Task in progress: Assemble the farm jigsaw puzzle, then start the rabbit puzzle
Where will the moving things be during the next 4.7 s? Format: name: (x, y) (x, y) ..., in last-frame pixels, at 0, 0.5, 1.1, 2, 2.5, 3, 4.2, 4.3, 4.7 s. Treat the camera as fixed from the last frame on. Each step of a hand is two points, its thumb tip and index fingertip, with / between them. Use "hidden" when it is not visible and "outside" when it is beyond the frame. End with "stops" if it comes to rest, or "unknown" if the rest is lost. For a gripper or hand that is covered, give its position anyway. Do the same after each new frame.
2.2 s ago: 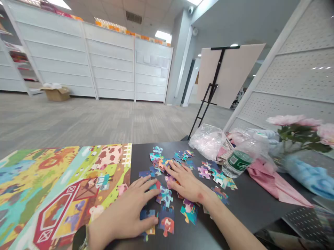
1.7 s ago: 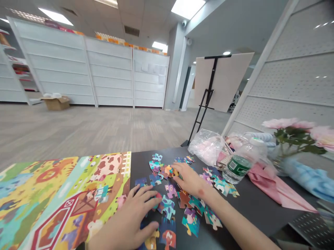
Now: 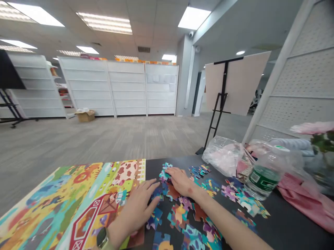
turquoise patterned puzzle piece: (167, 167) (157, 162) (152, 162) (154, 162) (153, 162) (153, 161) hidden hidden hidden
turquoise and white puzzle piece: (164, 175) (165, 176) (157, 163) (164, 163) (163, 161) stops
purple puzzle piece: hidden hidden (165, 177) (164, 178) (167, 172) (172, 163) (174, 162) (175, 162) (172, 160)
left hand: (158, 194)/(161, 183) (159, 167)/(158, 162) (158, 169)/(158, 164) (159, 170)/(163, 166) (161, 170)/(163, 165) (162, 171)/(163, 167) (161, 173)/(164, 169) (161, 172)/(163, 169) (160, 172)/(163, 166)
right hand: (172, 177)/(163, 172) (173, 179)/(167, 176) (173, 173)/(169, 175) (170, 179)/(166, 178) (172, 172)/(170, 174) (173, 168)/(170, 169) (190, 162)/(186, 159) (181, 167)/(176, 164) (197, 167)/(192, 167)

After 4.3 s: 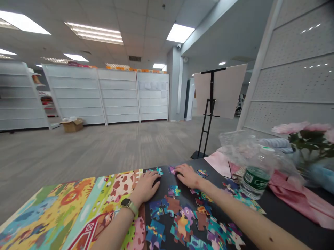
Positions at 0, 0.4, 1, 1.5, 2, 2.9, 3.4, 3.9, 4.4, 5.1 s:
left hand: (159, 182)/(161, 178) (158, 182)/(161, 175) (158, 182)/(161, 176) (175, 179)/(174, 171) (171, 178)/(171, 172) (180, 174)/(178, 168) (181, 176)/(178, 170) (180, 175)/(176, 169) (179, 175)/(176, 168) (196, 184)/(194, 178)
right hand: (178, 175)/(173, 172) (194, 173)/(190, 173) (182, 173)/(179, 170) (188, 175)/(181, 173) (195, 175)/(191, 175) (190, 174)/(188, 176) (188, 173)/(185, 165) (198, 171)/(193, 168) (204, 169)/(205, 167) (206, 167)/(202, 163)

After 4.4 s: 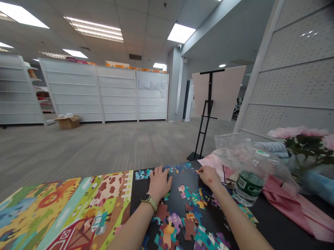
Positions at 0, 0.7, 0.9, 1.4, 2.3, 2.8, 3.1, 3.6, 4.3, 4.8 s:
reddish brown puzzle piece: (162, 212) (162, 212) (162, 212) (162, 212) (166, 198) (168, 191) (167, 186) (162, 185) stops
left hand: (171, 177)/(169, 170) (187, 188)/(186, 181) (188, 188)/(186, 179) (136, 219)/(139, 224) (153, 219)/(158, 206) (151, 196)/(151, 185) (152, 193)/(152, 187) (150, 195)/(152, 187) (165, 199)/(165, 191) (163, 198)/(162, 191)
right hand: (197, 172)/(199, 169) (200, 170)/(196, 165) (195, 169)/(190, 163) (167, 189)/(161, 191) (160, 195)/(151, 188) (168, 189)/(166, 190) (171, 193)/(165, 190) (167, 204)/(165, 211) (181, 191)/(176, 186) unknown

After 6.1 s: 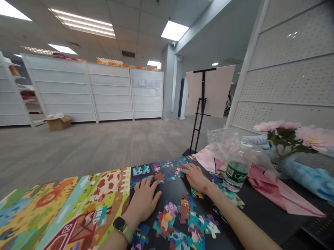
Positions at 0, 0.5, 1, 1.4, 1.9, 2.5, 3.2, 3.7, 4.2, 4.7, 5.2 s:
dark blue puzzle piece: (140, 235) (140, 235) (140, 235) (140, 235) (140, 235) (141, 222) (143, 208) (144, 201) (140, 201) (137, 197) (137, 200)
orange animal puzzle piece: (165, 221) (165, 221) (165, 221) (165, 221) (165, 221) (165, 221) (165, 221) (165, 221) (165, 221) (160, 203) (153, 194)
left hand: (160, 191)/(160, 183) (159, 191)/(160, 182) (159, 192)/(160, 183) (160, 191)/(160, 183) (159, 191)/(160, 183) (152, 221)/(156, 214) (141, 213)/(146, 210) (139, 211)/(147, 204) (139, 211)/(144, 204) (143, 216)/(149, 208) (156, 232)/(164, 226)
right hand: (189, 175)/(181, 170) (193, 174)/(187, 169) (211, 183)/(208, 180) (196, 169)/(196, 164) (204, 169)/(199, 165) (214, 192)/(205, 183) (187, 173)/(180, 169) (162, 193)/(157, 186) (168, 210)/(161, 194) (162, 199)/(160, 203) (166, 203)/(155, 190)

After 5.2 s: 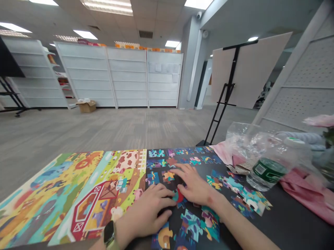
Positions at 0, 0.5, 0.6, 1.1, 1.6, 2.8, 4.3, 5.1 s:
red and teal puzzle piece: (178, 197) (181, 185) (182, 182) (182, 177) stops
brown puzzle piece: (199, 197) (199, 197) (199, 197) (199, 197) (199, 197) (203, 188) hidden (200, 192)
left hand: (170, 210)/(178, 207) (165, 196)/(170, 184) (165, 196)/(170, 185) (165, 197)/(172, 183) (199, 196)/(199, 181) (200, 191)/(202, 182) (225, 222)/(225, 207) (179, 174)/(185, 171)
right hand: (180, 187)/(170, 174) (184, 183)/(179, 181) (186, 178)/(181, 178) (196, 180)/(196, 177) (198, 168)/(199, 171) (205, 168)/(208, 168) (229, 174)/(218, 168) (214, 185)/(205, 176)

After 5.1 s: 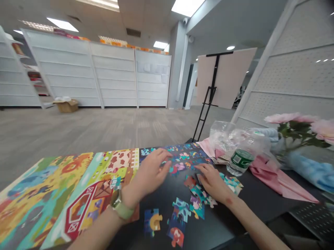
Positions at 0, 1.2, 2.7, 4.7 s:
blue and yellow puzzle piece: (153, 222) (146, 190) (149, 191) (149, 191)
blue and red puzzle piece: (176, 232) (168, 189) stops
teal spotted puzzle piece: (181, 209) hidden (152, 212) (152, 221)
teal puzzle piece with white figure: (197, 208) hidden (172, 207) (169, 214)
left hand: (172, 166)/(176, 164) (179, 230)/(182, 204) (171, 242)/(176, 219) outside/(208, 227)
right hand: (200, 175)/(193, 168) (192, 195)/(183, 186) (193, 229)/(187, 222) (229, 195)/(217, 185)

